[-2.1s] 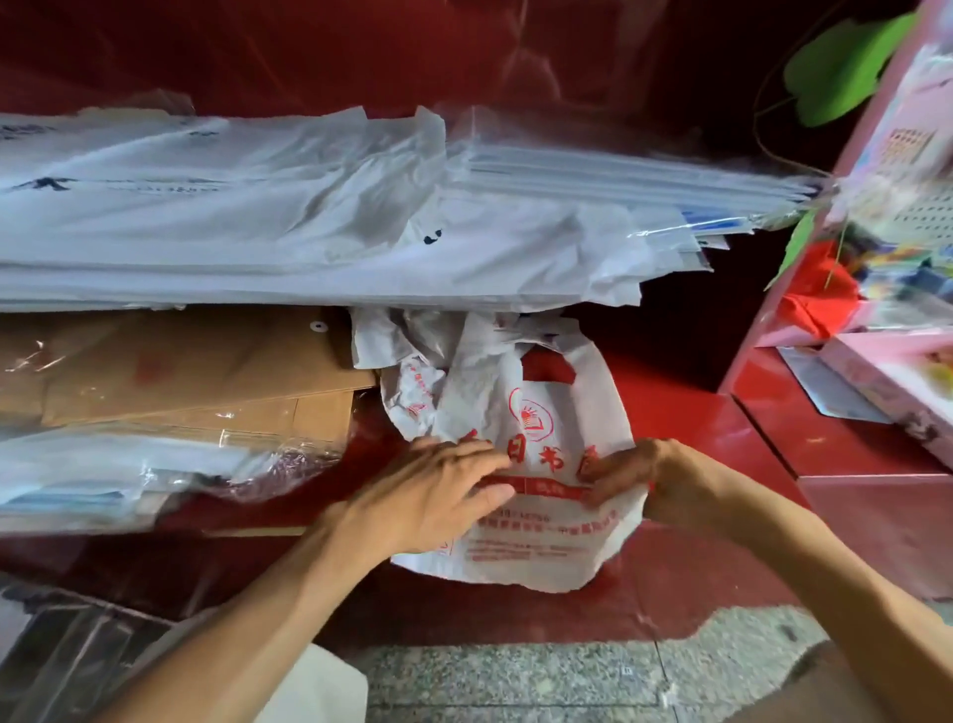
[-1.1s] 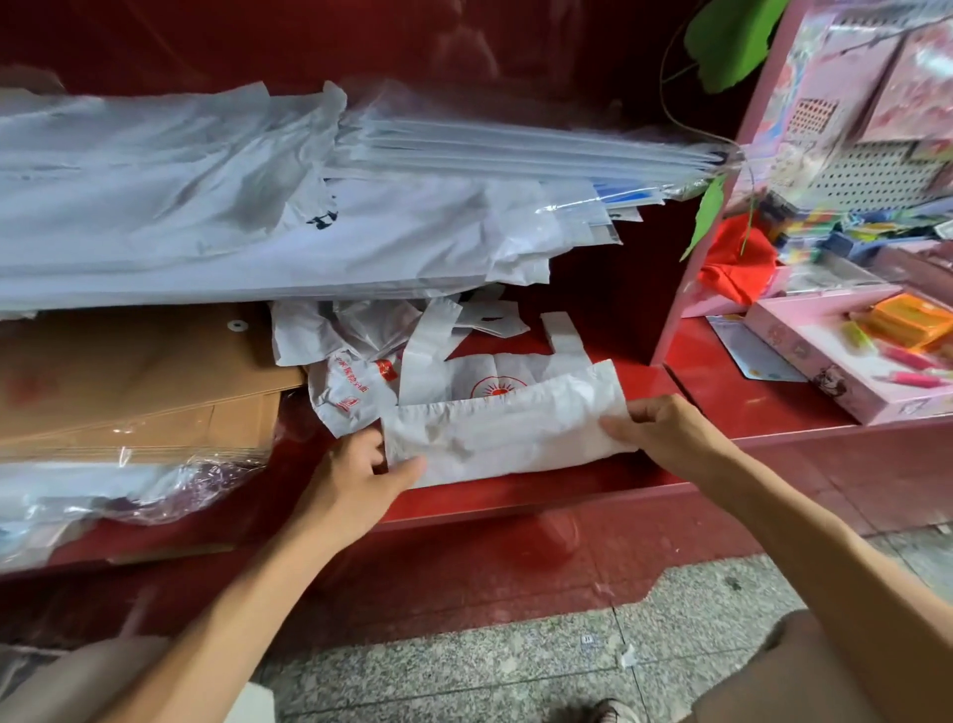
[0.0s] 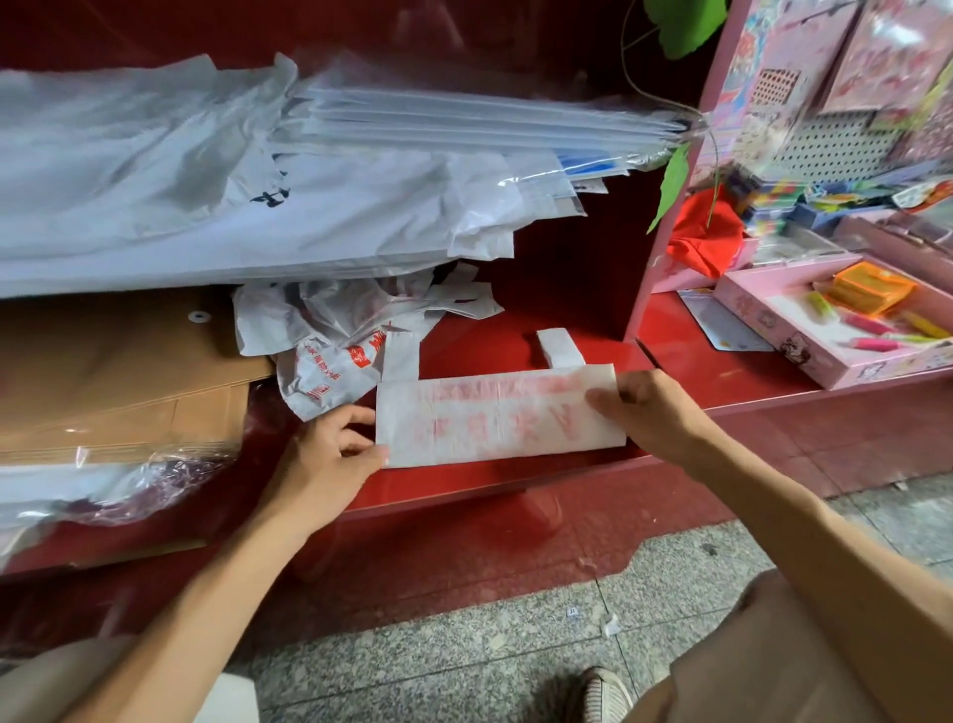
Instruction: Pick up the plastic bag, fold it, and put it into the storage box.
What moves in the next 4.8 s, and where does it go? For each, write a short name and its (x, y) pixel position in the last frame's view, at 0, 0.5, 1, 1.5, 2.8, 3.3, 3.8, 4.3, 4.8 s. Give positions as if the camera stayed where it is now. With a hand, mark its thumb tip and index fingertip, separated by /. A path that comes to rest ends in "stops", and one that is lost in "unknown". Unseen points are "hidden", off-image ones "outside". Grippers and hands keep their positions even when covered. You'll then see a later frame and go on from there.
white plastic bag with red print: (499, 414) (483, 428) (483, 419) (487, 454) (466, 414) (457, 426) (456, 442) (455, 443) (16, 527)
left hand: (390, 448)/(384, 417) (433, 513)/(439, 414) (386, 434)/(367, 398) (411, 476)/(405, 469) (452, 458)/(446, 412) (450, 461)/(426, 471) (467, 505)/(461, 440) (429, 440)/(417, 436) outside
right hand: (590, 397)/(619, 422) (562, 482)/(531, 404) (573, 391)/(594, 364) (584, 425)/(573, 424) (513, 440)/(510, 405) (497, 436)/(509, 440) (485, 475)/(467, 432) (482, 426)/(505, 435) (124, 490)/(110, 469)

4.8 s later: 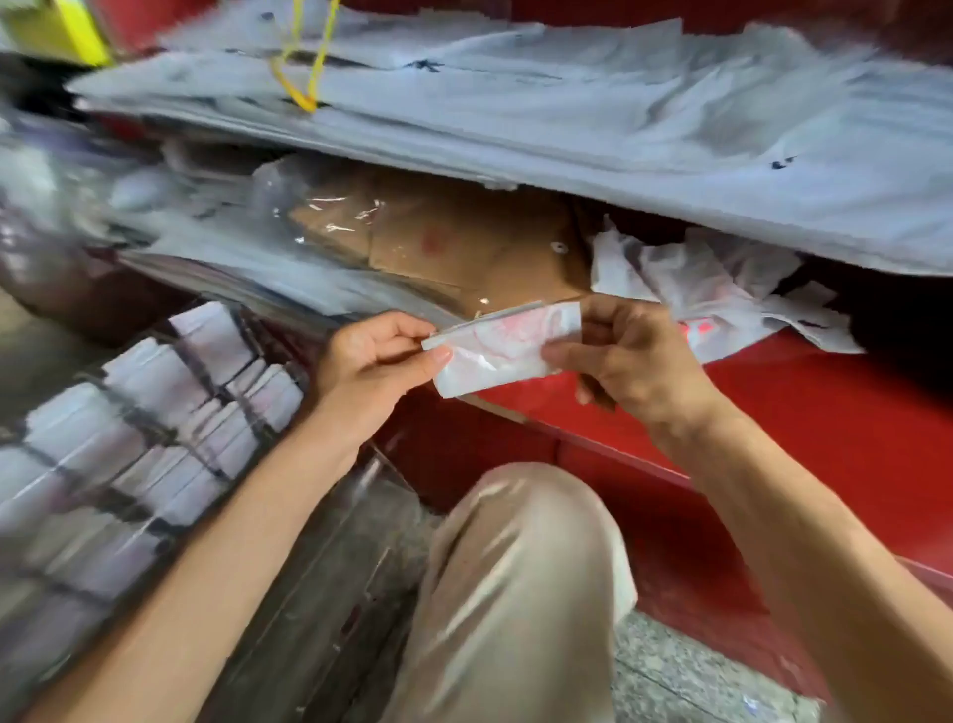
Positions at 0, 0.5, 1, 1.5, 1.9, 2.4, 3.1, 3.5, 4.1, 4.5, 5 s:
white plastic bag with red print: (503, 347) (104, 524) (103, 633) (105, 614) hidden hidden hidden hidden hidden hidden hidden
white plastic bag with red print: (712, 316) (712, 316) (712, 316) (712, 316) (712, 316) (761, 387) (773, 441) (809, 477) (850, 451) (775, 467) (800, 517)
white plastic bag with red print: hidden hidden hidden hidden hidden (689, 317) (709, 308) (739, 301) stops
left hand: (447, 359)/(447, 344) (71, 682)/(63, 659) outside/(73, 676) (250, 654)/(251, 614) (520, 402)/(526, 372) (747, 428)/(733, 434) (675, 333)/(651, 309) (774, 394)/(751, 361) (765, 378)/(843, 310) (707, 388)/(704, 340) (732, 369)/(703, 339)
right hand: (543, 355)/(543, 336) (161, 487)/(149, 490) (141, 613)/(125, 606) (195, 432)/(222, 366) (659, 382)/(669, 352) (767, 411)/(752, 374) (876, 468)/(915, 501) (930, 467)/outside outside (913, 464)/(881, 431) (934, 494)/(905, 450)

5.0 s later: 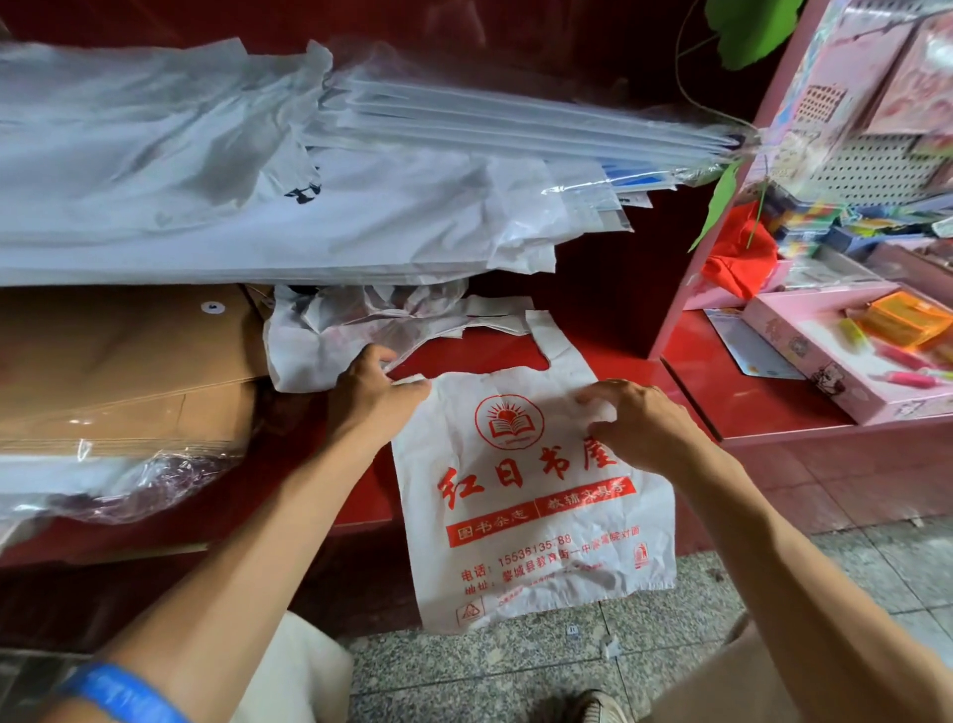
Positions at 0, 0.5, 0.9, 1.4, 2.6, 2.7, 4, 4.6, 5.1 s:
white plastic bag with red print: (529, 484) (523, 468) (512, 452) (509, 461) (485, 433) (475, 432) (475, 401) (477, 427) (474, 447)
left hand: (427, 380)/(398, 357) (425, 371)/(429, 334) (412, 327)/(427, 301) (419, 368)/(421, 335) (466, 577)/(483, 445) (454, 566)/(453, 430) (476, 479)/(469, 427) (388, 462)/(381, 438) (441, 497)/(432, 407)
right hand: (596, 423)/(571, 395) (592, 424)/(571, 396) (590, 415)/(572, 389) (581, 410)/(567, 387) (570, 557)/(535, 430) (565, 572)/(523, 446) (506, 461)/(499, 410) (593, 435)/(618, 457) (521, 484)/(532, 405)

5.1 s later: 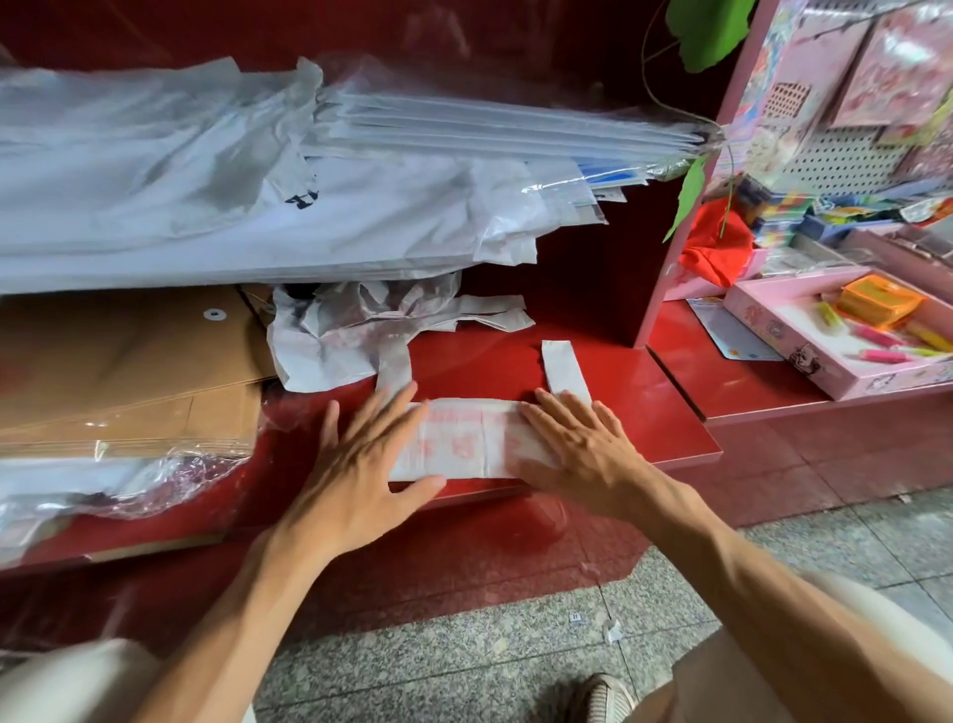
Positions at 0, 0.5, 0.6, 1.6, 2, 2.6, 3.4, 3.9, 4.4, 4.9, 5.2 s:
white plastic bag with red print: (471, 437) (473, 413) (474, 425) (483, 439) (480, 424) (476, 416) (477, 429) (477, 446) (472, 455) (181, 469) outside
left hand: (441, 481)/(429, 399) (392, 426)/(374, 400) (394, 428)/(364, 385) (384, 441)/(396, 431) (399, 459)/(407, 431) (462, 477)/(469, 455) (467, 485)/(448, 463) (483, 511)/(476, 446) (457, 462)/(437, 431) (135, 494)/(131, 456) outside
right hand: (516, 466)/(524, 394) (579, 398)/(578, 389) (571, 404)/(580, 377) (584, 416)/(571, 390) (585, 384)/(587, 345) (511, 477)/(506, 442) (508, 480)/(498, 445) (497, 481)/(488, 427) (498, 438)/(523, 432) (222, 483)/(217, 452) outside

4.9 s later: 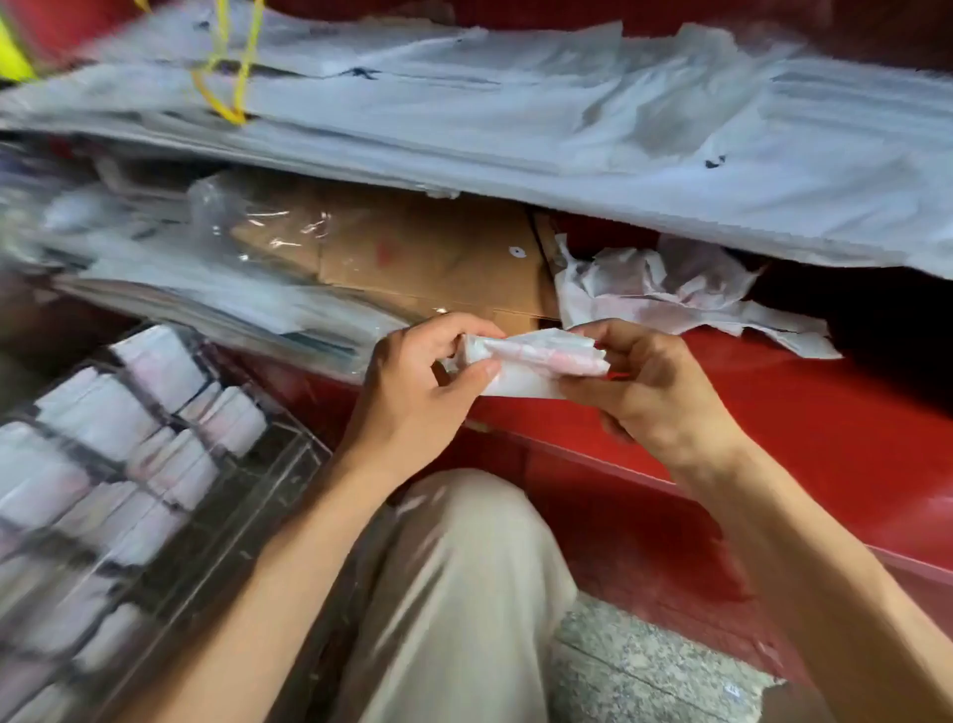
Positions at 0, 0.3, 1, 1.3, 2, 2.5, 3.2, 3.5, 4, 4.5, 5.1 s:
white plastic bag with red print: (530, 364) (205, 455) (50, 608) (67, 608) (48, 649) (59, 639) hidden hidden hidden hidden hidden
white plastic bag with red print: (663, 306) (663, 306) (663, 306) (663, 306) (663, 306) (663, 306) (663, 306) (663, 306) (661, 321) (686, 434) (750, 434)
left hand: (494, 369)/(507, 339) (192, 525)/(188, 510) (132, 669)/(113, 633) (142, 664)/(110, 622) (139, 690)/(105, 636) (159, 702)/(100, 645) (353, 450)/(343, 404) (557, 356)/(575, 332) (612, 360)/(605, 369) (703, 405)/(706, 387) (671, 370)/(688, 342)
right hand: (553, 387)/(555, 361) (216, 434)/(233, 436) (87, 571)/(83, 577) (72, 590)/(72, 594) (51, 633)/(34, 640) (63, 644)/(46, 624) (459, 351)/(454, 351) (659, 395)/(653, 352) (708, 388)/(707, 329) (762, 451)/(757, 432) (762, 585)/(778, 482)

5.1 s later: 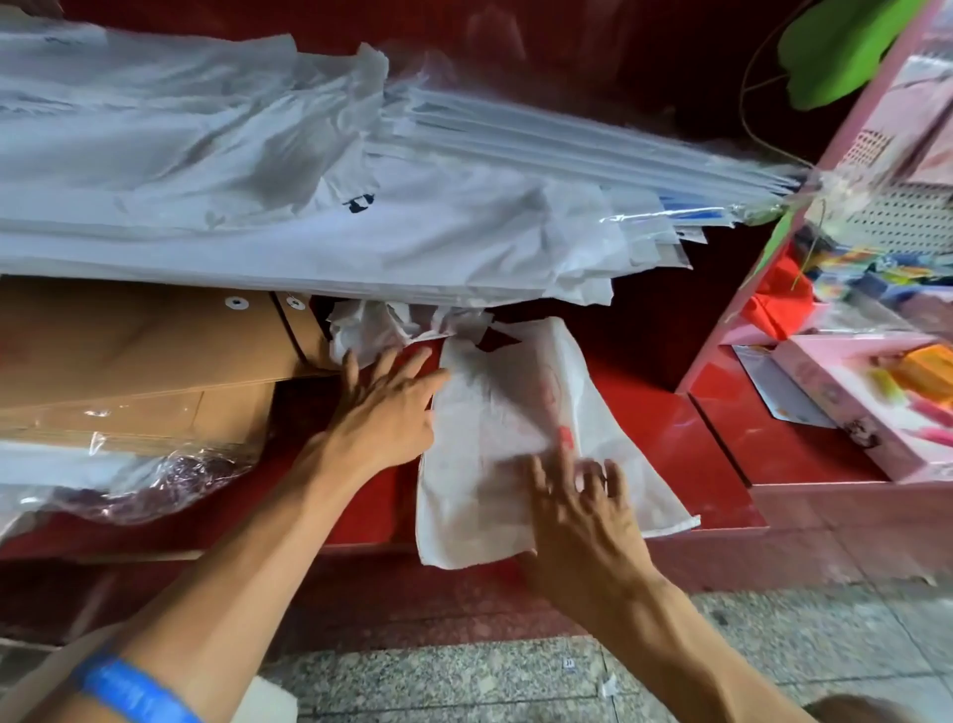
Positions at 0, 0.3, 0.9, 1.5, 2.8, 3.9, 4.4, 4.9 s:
white plastic bag with red print: (514, 447) (559, 443) (597, 470) (561, 458) (525, 488) (557, 439) (548, 434) (541, 448)
left hand: (429, 406)/(443, 370) (415, 361)/(421, 363) (538, 397)/(546, 385) (500, 353)/(510, 314) (505, 498)/(524, 451) (504, 416)/(493, 427) (493, 385)/(482, 349) (483, 505)/(489, 401)
right hand: (542, 607)/(541, 492) (562, 428)/(560, 472) (640, 521)/(638, 520) (616, 513)/(601, 464) (567, 337)/(576, 309) (677, 545)/(680, 550) (686, 498)/(705, 502) (666, 542)/(643, 509)

